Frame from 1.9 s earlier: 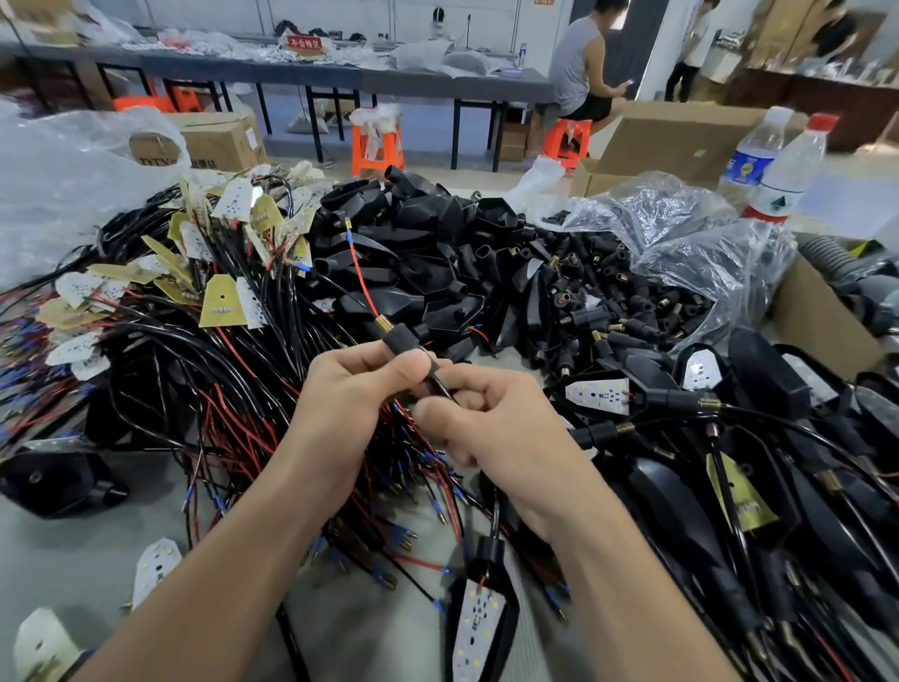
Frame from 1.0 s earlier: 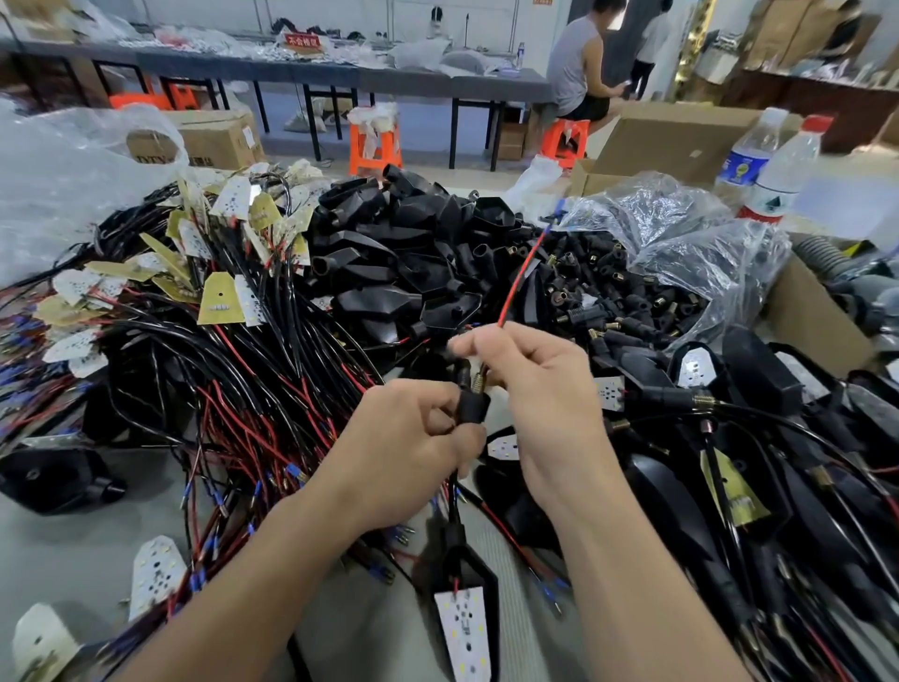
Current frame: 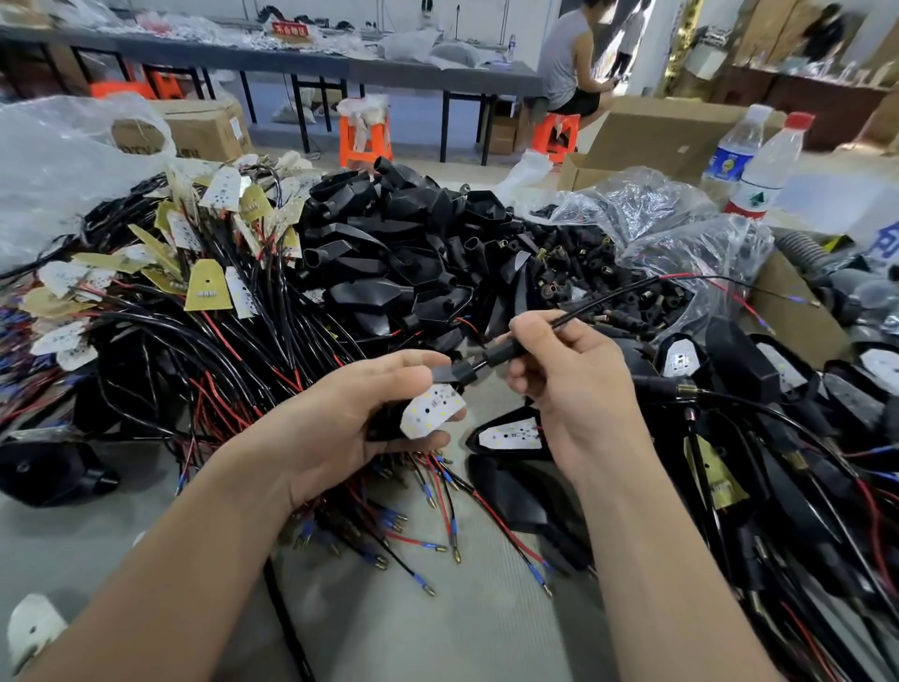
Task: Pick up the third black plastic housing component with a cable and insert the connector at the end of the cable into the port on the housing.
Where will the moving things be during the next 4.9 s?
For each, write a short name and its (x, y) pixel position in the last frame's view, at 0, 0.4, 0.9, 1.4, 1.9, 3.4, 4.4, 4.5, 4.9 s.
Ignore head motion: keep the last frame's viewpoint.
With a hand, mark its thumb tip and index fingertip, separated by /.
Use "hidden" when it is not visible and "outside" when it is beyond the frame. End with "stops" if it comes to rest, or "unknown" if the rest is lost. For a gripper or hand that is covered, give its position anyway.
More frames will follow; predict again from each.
black lamp housing with LED board and cable: (421, 408) (419, 384) (419, 387) (415, 368) (415, 367) (427, 346) (669, 347) (625, 355) (666, 344)
black stem connector with brass thread: (501, 352) (501, 350) (499, 364) (491, 344) (491, 346) (499, 322) (719, 380) stops
left hand: (443, 375)/(455, 366) (427, 404)/(451, 367) (423, 381)/(450, 387) (427, 363)/(439, 374) (420, 355)/(448, 359) (408, 349)/(433, 341) (622, 377)/(651, 356) (593, 366)/(617, 370) (389, 363)/(388, 305)
right hand: (511, 326)/(514, 331) (513, 320)/(519, 332) (504, 318)/(508, 350) (499, 339)/(499, 330) (501, 341)/(500, 331) (541, 296)/(545, 347) (729, 414)/(711, 381) (653, 402)/(626, 373) (435, 371)/(412, 350)

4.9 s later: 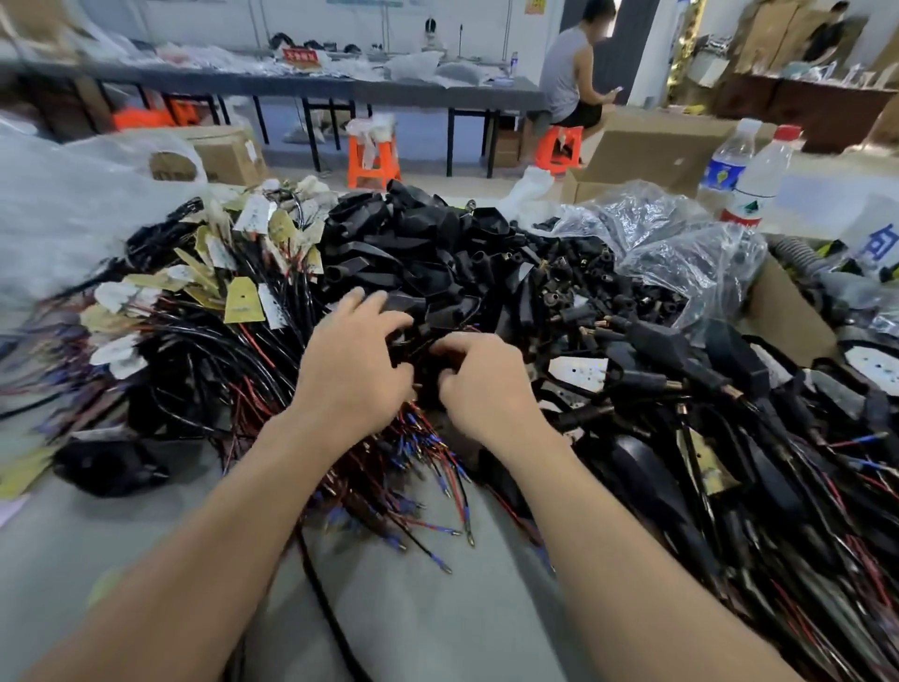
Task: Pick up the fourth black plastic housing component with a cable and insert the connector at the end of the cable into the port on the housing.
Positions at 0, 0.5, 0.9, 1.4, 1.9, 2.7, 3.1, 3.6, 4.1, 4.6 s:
black plastic lamp housing: hidden (387, 310) (376, 316) (369, 322) (334, 321) (313, 335) (346, 350) (377, 349) (417, 371) (420, 373)
black cable with LED board: hidden hidden hidden hidden hidden (386, 305) (413, 262) (468, 325) (463, 356) (514, 326)
left hand: (406, 367)/(404, 315) (378, 354)/(359, 325) (378, 356)/(362, 327) (353, 348)/(346, 305) (364, 337)/(339, 259) (320, 345)/(328, 308) (344, 351)/(336, 309) (381, 350)/(383, 323) (410, 369)/(428, 354) (421, 388)/(431, 348)
right hand: (448, 374)/(426, 355) (417, 328)/(406, 310) (405, 330)/(399, 302) (379, 337)/(385, 302) (343, 318)/(324, 296) (387, 253)/(371, 267) (396, 242)/(412, 278) (450, 350)/(441, 357) (437, 382)/(430, 374) (490, 331)/(485, 341)

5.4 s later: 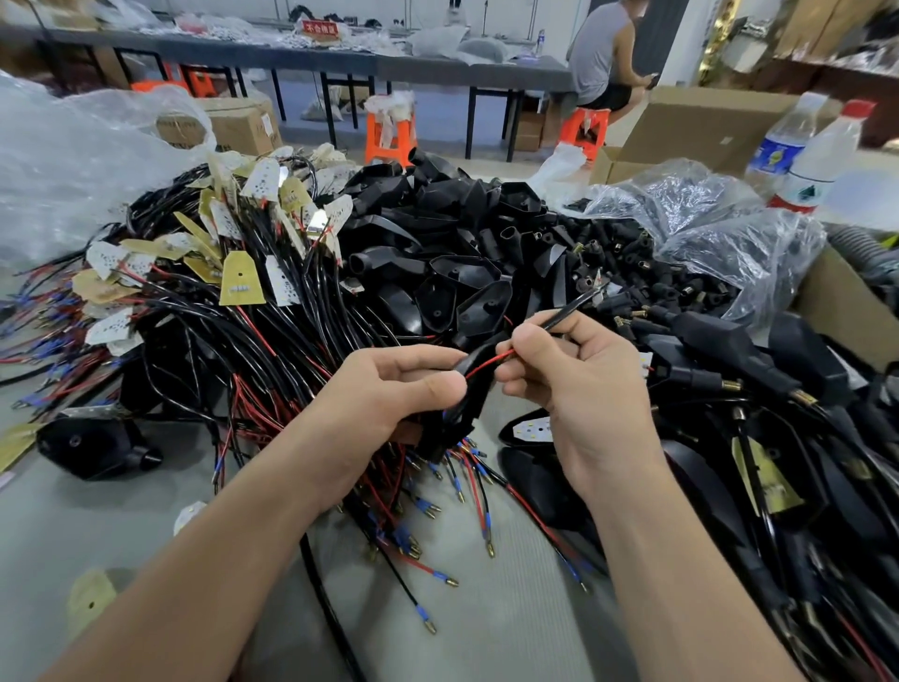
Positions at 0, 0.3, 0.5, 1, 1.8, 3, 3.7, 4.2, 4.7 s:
black plastic lamp housing: (466, 385) (453, 369) (450, 336) (445, 354) (513, 341) (571, 298) (515, 555) (514, 554) (492, 449)
black cable with LED board: (551, 323) (567, 327) (557, 335) (518, 338) (588, 319) (481, 292) (520, 396) (509, 412) (467, 370)
left hand: (461, 388)/(472, 364) (453, 361)/(458, 339) (450, 365)/(443, 307) (434, 333)/(463, 363) (431, 350)/(447, 323) (335, 315)/(350, 299) (538, 525)/(540, 392) (530, 508)/(504, 459) (492, 436)/(501, 396)
right hand: (513, 334)/(521, 335) (516, 345)/(522, 343) (506, 352)/(499, 361) (433, 385)/(458, 387) (515, 314)/(513, 347) (606, 299)/(603, 298) (557, 322)/(538, 314) (559, 322)/(542, 314) (522, 323)/(501, 301)

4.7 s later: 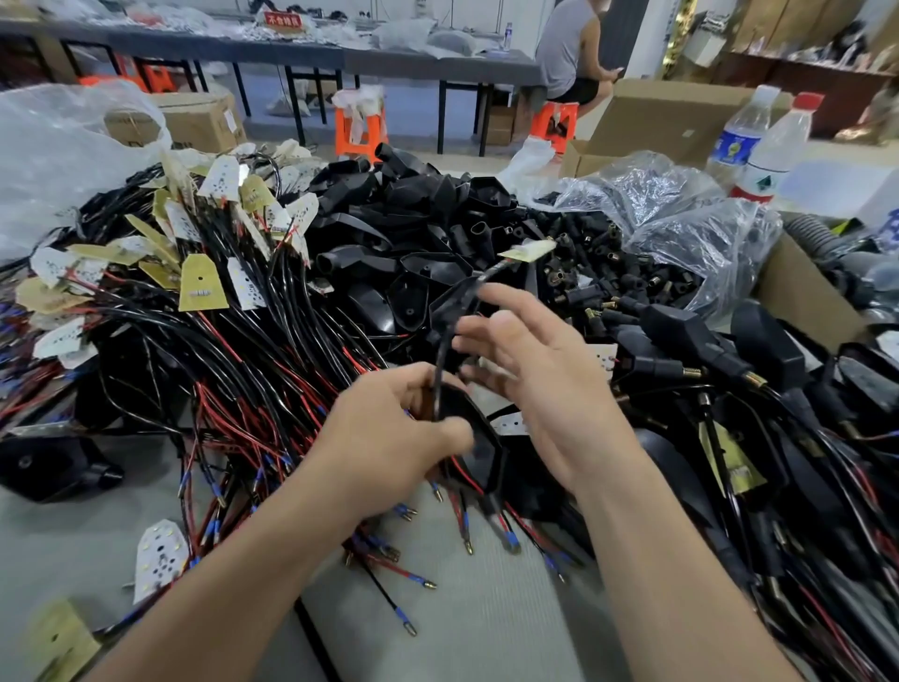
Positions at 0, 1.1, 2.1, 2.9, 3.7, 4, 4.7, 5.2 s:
black plastic lamp housing: (468, 447) (360, 295) (369, 311) (295, 285) (284, 292) (353, 343) (412, 380) (435, 410)
black cable with LED board: (440, 368) (396, 324) (432, 354) (418, 345) (428, 326) (465, 271) (427, 270) (445, 280)
left hand: (466, 433)/(474, 393) (390, 344)/(406, 283) (392, 324)/(392, 331) (326, 289)/(331, 287) (268, 284)/(302, 274) (353, 368)/(368, 323) (426, 382)/(428, 361) (450, 386)/(420, 430)
right hand: (493, 319)/(472, 298) (509, 339)/(488, 377) (433, 377)/(421, 333) (447, 368)/(449, 386) (457, 336)/(450, 327) (480, 266)/(456, 226) (430, 350)/(414, 326) (441, 351)/(413, 359)

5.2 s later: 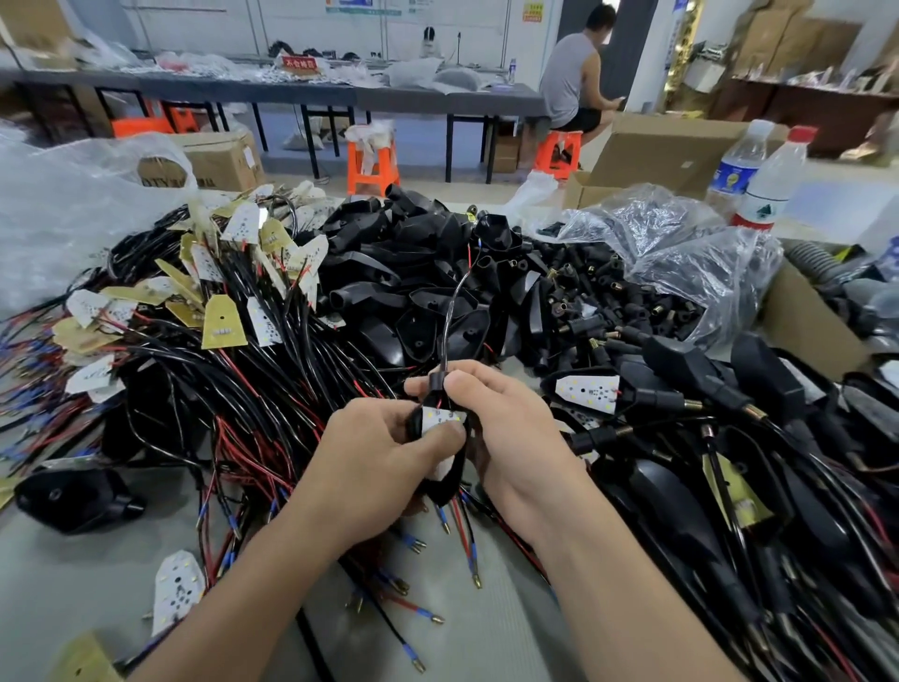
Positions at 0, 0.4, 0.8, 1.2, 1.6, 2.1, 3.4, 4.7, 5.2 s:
black plastic lamp housing: (441, 443) (491, 518) (450, 526) (453, 508) (437, 519) (457, 580) hidden outside outside
black cable with LED board: (449, 318) (435, 374) (428, 369) (440, 364) (445, 364) (468, 391) (452, 529) (427, 569) (425, 579)
black stem connector with brass thread: hidden hidden hidden hidden hidden hidden hidden (490, 357) (471, 367)
left hand: (455, 419)/(426, 463) (399, 360)/(418, 382) (430, 395)/(428, 363) (429, 395)/(429, 354) (432, 410)/(437, 375) (470, 441)/(472, 379) (407, 404)/(407, 353) (415, 387)/(420, 361) (426, 400)/(433, 381)
right hand: (446, 386)/(419, 393) (439, 464)/(424, 463) (408, 465)/(417, 475) (429, 448)/(413, 451) (485, 367)/(469, 351) (504, 298)/(516, 288) (602, 340)/(608, 323) (495, 356)/(501, 346) (473, 371)/(477, 353)

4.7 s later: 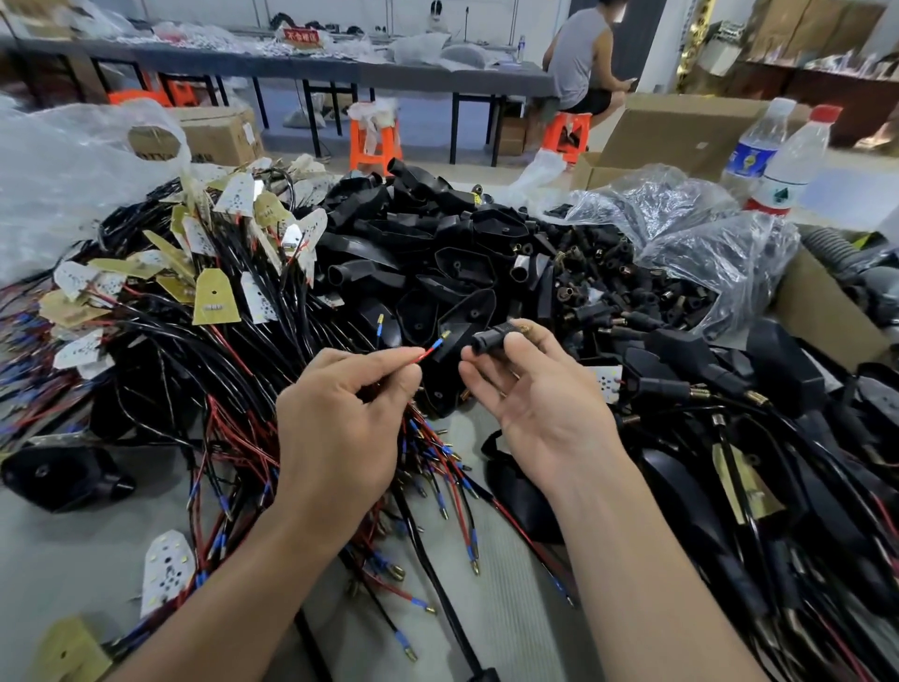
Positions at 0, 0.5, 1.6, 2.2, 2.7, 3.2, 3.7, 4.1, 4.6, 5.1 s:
black plastic lamp housing: (486, 678) outside outside outside outside outside outside outside hidden hidden
black cable with LED board: (424, 555) (421, 565) (453, 557) (463, 545) (480, 547) (443, 547) (436, 548) (443, 547) (423, 547) (423, 542)
black stem connector with brass thread: (493, 339) (473, 349) (447, 383) (434, 383) (396, 378) (386, 370) (390, 369) (394, 371) (381, 363) (384, 353)
left hand: (415, 369)/(421, 342) (426, 382)/(433, 362) (444, 408)/(450, 368) (452, 412)/(455, 372) (422, 391)/(409, 368) (398, 367)/(403, 356) (397, 365)/(406, 353) (401, 365)/(410, 356) (407, 370)/(409, 349) (406, 352)/(411, 335)
right hand: (499, 338)/(505, 328) (475, 354)/(480, 335) (461, 352)/(453, 366) (460, 364)/(462, 340) (465, 362)/(456, 357) (478, 405)/(473, 415) (467, 403)/(466, 413) (464, 397)/(469, 399) (445, 399)/(444, 404) (443, 380)/(439, 393)

